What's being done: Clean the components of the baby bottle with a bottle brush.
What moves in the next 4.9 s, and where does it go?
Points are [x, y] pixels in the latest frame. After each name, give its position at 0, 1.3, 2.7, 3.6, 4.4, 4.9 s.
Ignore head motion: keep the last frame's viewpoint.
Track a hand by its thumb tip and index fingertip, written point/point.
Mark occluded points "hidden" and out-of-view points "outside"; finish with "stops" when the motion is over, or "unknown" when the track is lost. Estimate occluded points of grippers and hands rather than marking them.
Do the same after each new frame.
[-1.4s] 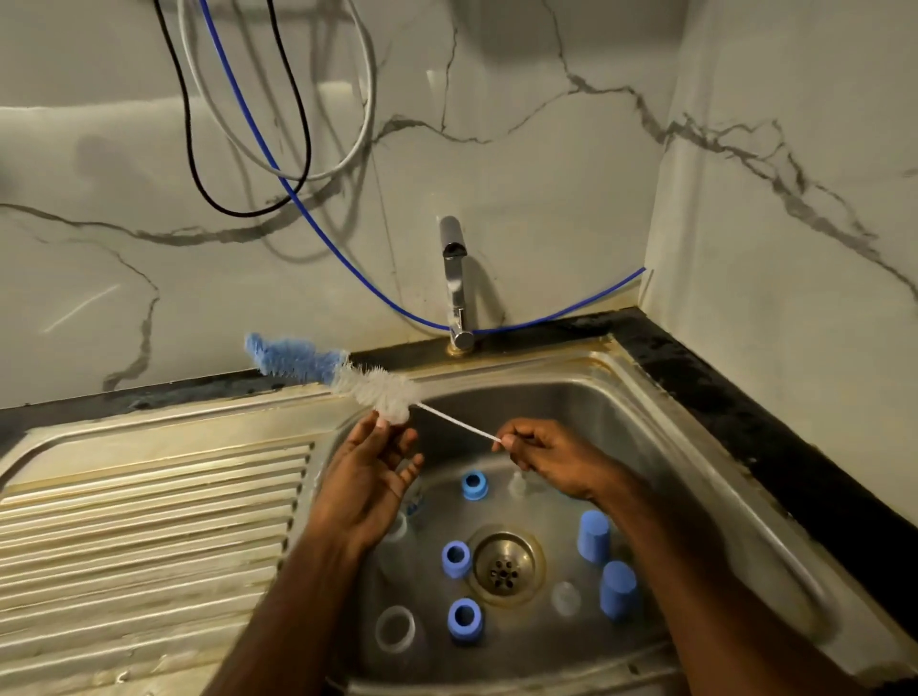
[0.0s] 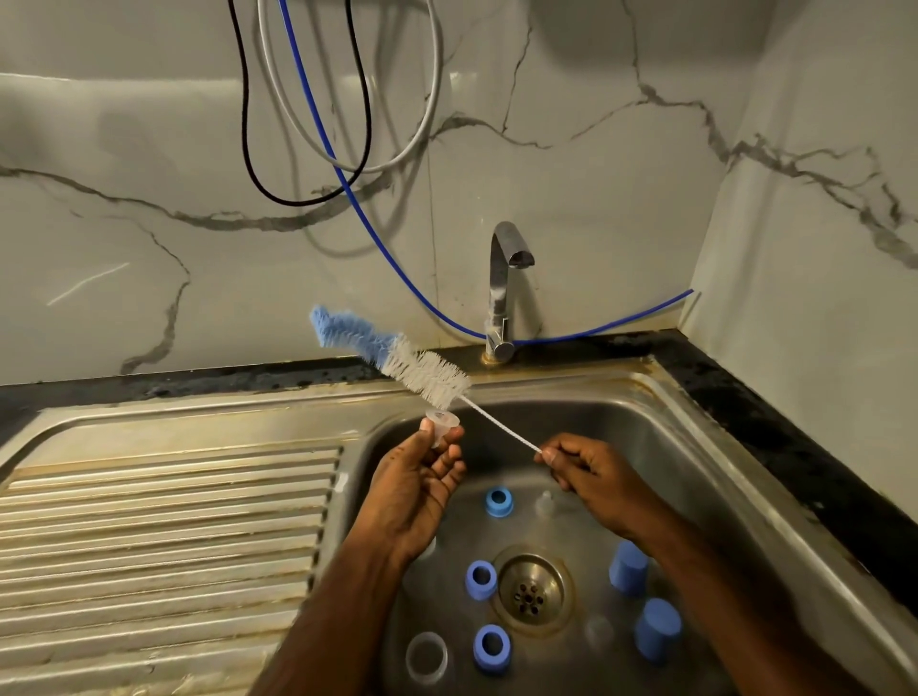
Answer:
blue and white bottle brush: [445, 386] [425, 403] [420, 417] [432, 403] [421, 408] [426, 387]
clear bottle nipple: [442, 425] [416, 415] [414, 430] [427, 421] [395, 415] [439, 422]
left hand: [429, 422]/[457, 426] [414, 423]/[413, 410] [410, 426]/[414, 425] [425, 428]/[428, 417] [386, 415]/[383, 409] [441, 425]/[439, 416]
right hand: [547, 450]/[534, 464] [515, 489]/[506, 505] [505, 498]/[501, 520] [519, 478]/[519, 501] [512, 479]/[514, 502] [509, 463]/[509, 479]

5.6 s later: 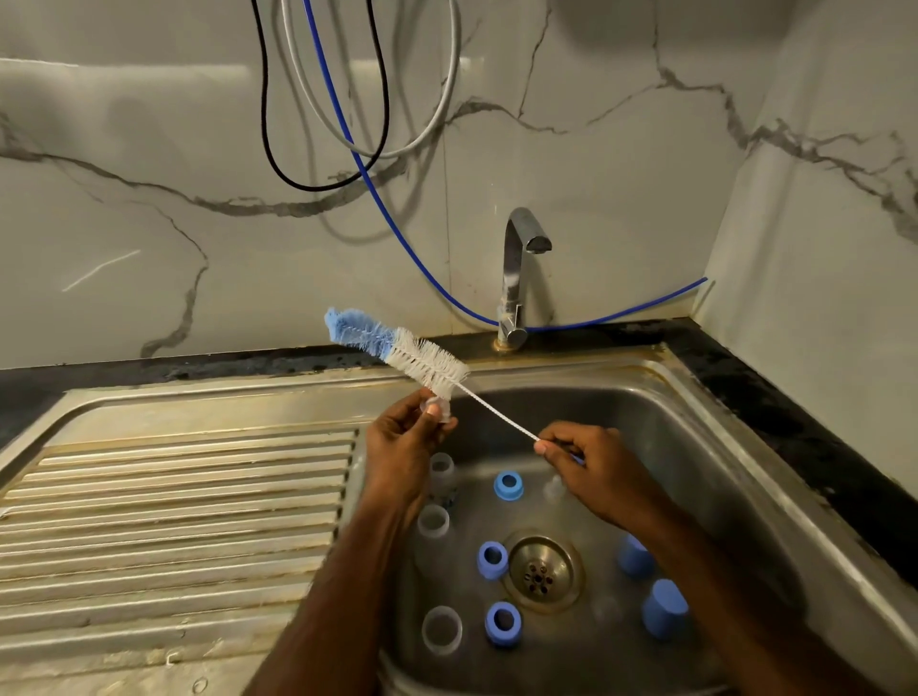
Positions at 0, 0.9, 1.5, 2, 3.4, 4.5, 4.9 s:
blue and white bottle brush: [445, 376] [452, 361] [440, 379] [437, 387] [450, 373] [432, 395] [439, 395]
clear bottle nipple: [438, 406] [465, 411] [442, 401] [416, 406] [437, 405] [394, 404] [414, 405]
left hand: [436, 409]/[436, 394] [455, 412]/[455, 400] [437, 407]/[437, 401] [413, 406]/[413, 400] [431, 408]/[432, 399] [393, 404]/[396, 394] [418, 407]/[406, 394]

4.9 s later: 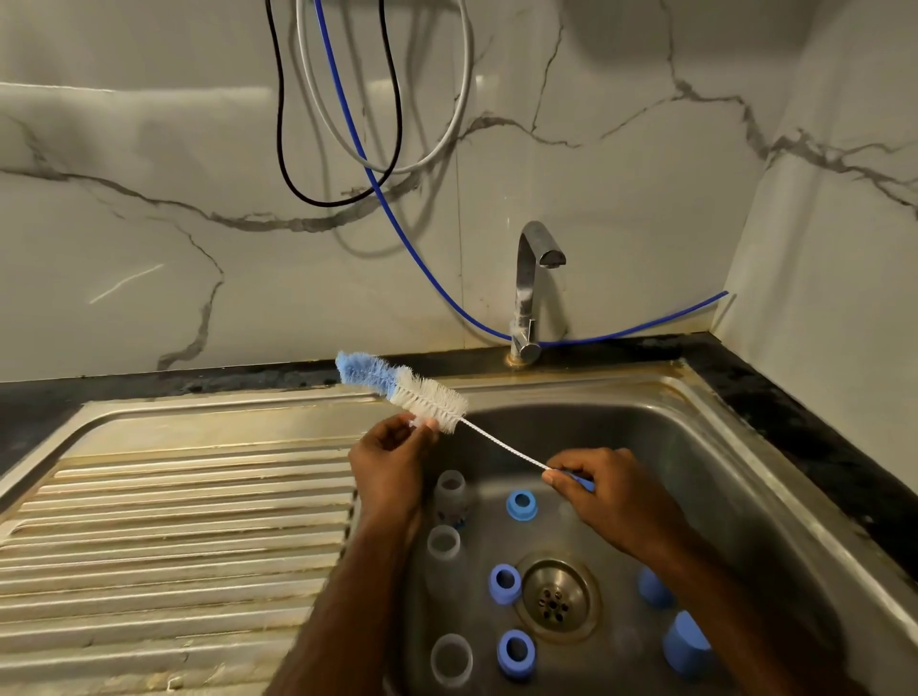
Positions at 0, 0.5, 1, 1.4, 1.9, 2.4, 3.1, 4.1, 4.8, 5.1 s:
blue and white bottle brush: [450, 412] [457, 409] [454, 411] [457, 393] [497, 406] [555, 406] [548, 404] [484, 438] [483, 440] [475, 422]
clear bottle nipple: [425, 422] [431, 423] [431, 426] [448, 416] [491, 459] [585, 528] hidden [604, 569] stops
periwinkle blue bottle cap: [653, 587] [653, 587] [653, 587] [653, 587] [653, 587] [653, 587] [653, 587] [331, 406] [357, 406] [364, 398]
left hand: [429, 424]/[417, 411] [425, 424]/[426, 416] [423, 430]/[427, 422] [437, 421]/[443, 407] [505, 466]/[499, 445] [592, 554]/[591, 534] [651, 591]/[663, 543] [324, 409]/[312, 402] [345, 406]/[345, 388] [355, 393]/[349, 388]
right hand: [545, 467]/[543, 477] [559, 463]/[554, 470] [558, 461]/[552, 460] [548, 471]/[543, 487] [594, 466]/[593, 489] [640, 461]/[635, 482] [638, 458]/[630, 477] [591, 484]/[590, 481] [599, 507]/[592, 492] [587, 478]/[584, 467]

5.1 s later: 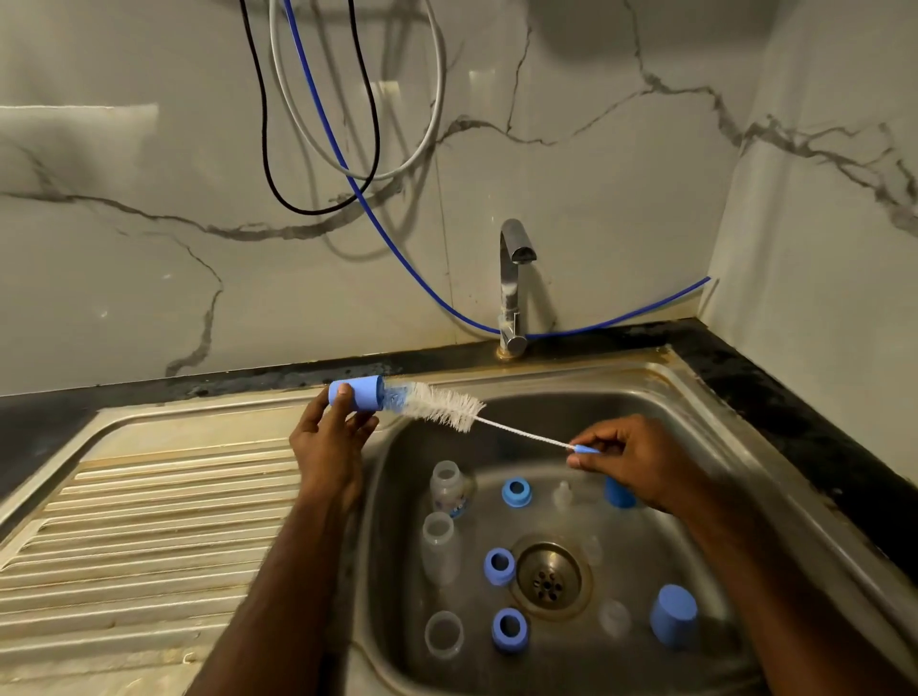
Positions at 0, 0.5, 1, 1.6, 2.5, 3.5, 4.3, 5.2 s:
blue and white bottle brush: [462, 413] [442, 436] [444, 423] [449, 431] [448, 423] [439, 419] [448, 417] [456, 417]
periwinkle blue bottle cap: [357, 395] [336, 406] [333, 393] [343, 386] [344, 390] [331, 386] [342, 390] [325, 395]
left hand: [348, 390]/[343, 386] [338, 388]/[330, 382] [328, 388]/[329, 378] [331, 387]/[338, 377] [341, 390]/[327, 373] [331, 391]/[319, 376] [348, 391]/[322, 380] [328, 396]/[307, 383]
right hand: [569, 462]/[566, 452] [553, 463]/[565, 456] [549, 474]/[562, 469] [552, 459]/[563, 473] [556, 447]/[559, 452] [534, 491]/[555, 485] [547, 456]/[560, 484] [565, 447]/[575, 468]

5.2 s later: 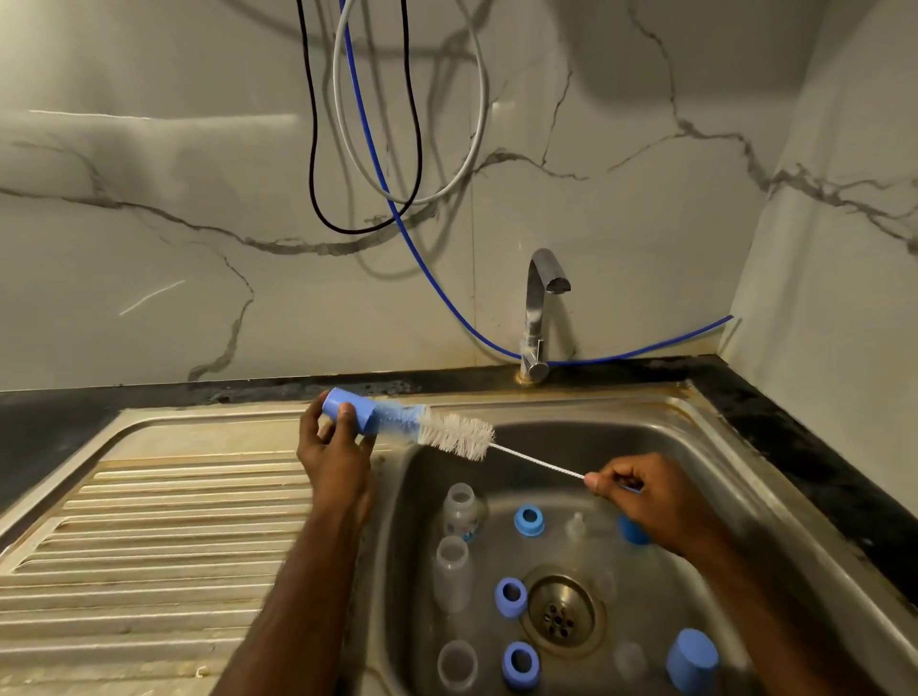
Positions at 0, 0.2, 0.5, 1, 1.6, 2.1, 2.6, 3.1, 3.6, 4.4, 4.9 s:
blue and white bottle brush: [478, 441] [495, 417] [479, 398] [475, 408] [471, 400] [484, 418] [479, 407] [489, 418] [476, 406] [473, 408] [484, 399]
periwinkle blue bottle cap: [349, 410] [335, 413] [448, 421] [436, 424] [443, 420] [426, 413] [450, 419] [441, 416] [429, 420] [441, 427] [466, 431]
left hand: [352, 411]/[332, 397] [334, 414]/[313, 413] [445, 422]/[438, 409] [445, 417]/[439, 405] [445, 419]/[443, 408] [421, 412]/[427, 408] [461, 424]/[455, 405] [458, 433]/[439, 404] [443, 434]/[423, 403] [457, 443]/[438, 409] [472, 447]/[461, 406]
right hand: [587, 478]/[597, 500] [599, 470]/[610, 493] [576, 465]/[580, 494] [571, 468]/[583, 494] [557, 477]/[573, 505] [574, 487]/[583, 511] [564, 482]/[577, 508] [579, 477]/[591, 504] [569, 471]/[578, 494] [567, 471]/[581, 497] [574, 467]/[588, 494]

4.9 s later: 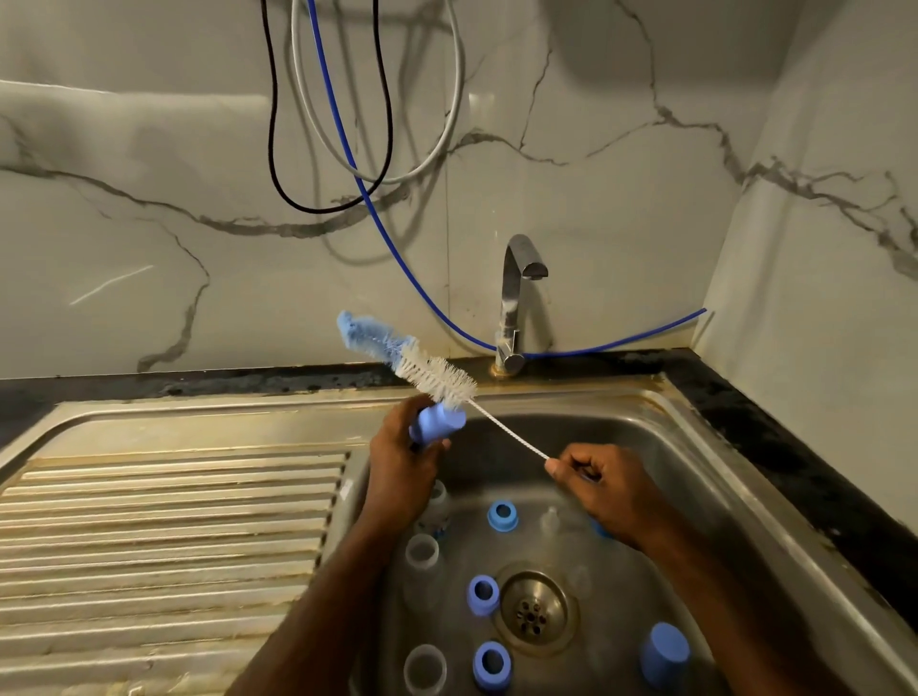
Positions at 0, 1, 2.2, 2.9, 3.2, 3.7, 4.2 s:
blue and white bottle brush: [456, 390] [446, 406] [464, 392] [468, 383] [453, 401] [463, 392] [454, 403]
periwinkle blue bottle cap: [438, 423] [417, 416] [435, 408] [443, 414] [419, 423] stops
left hand: [443, 440]/[432, 397] [401, 406]/[423, 394] [434, 409]/[441, 401] [450, 425]/[442, 399] [431, 439]/[411, 396] [440, 436]/[419, 393] [437, 438]/[420, 399]

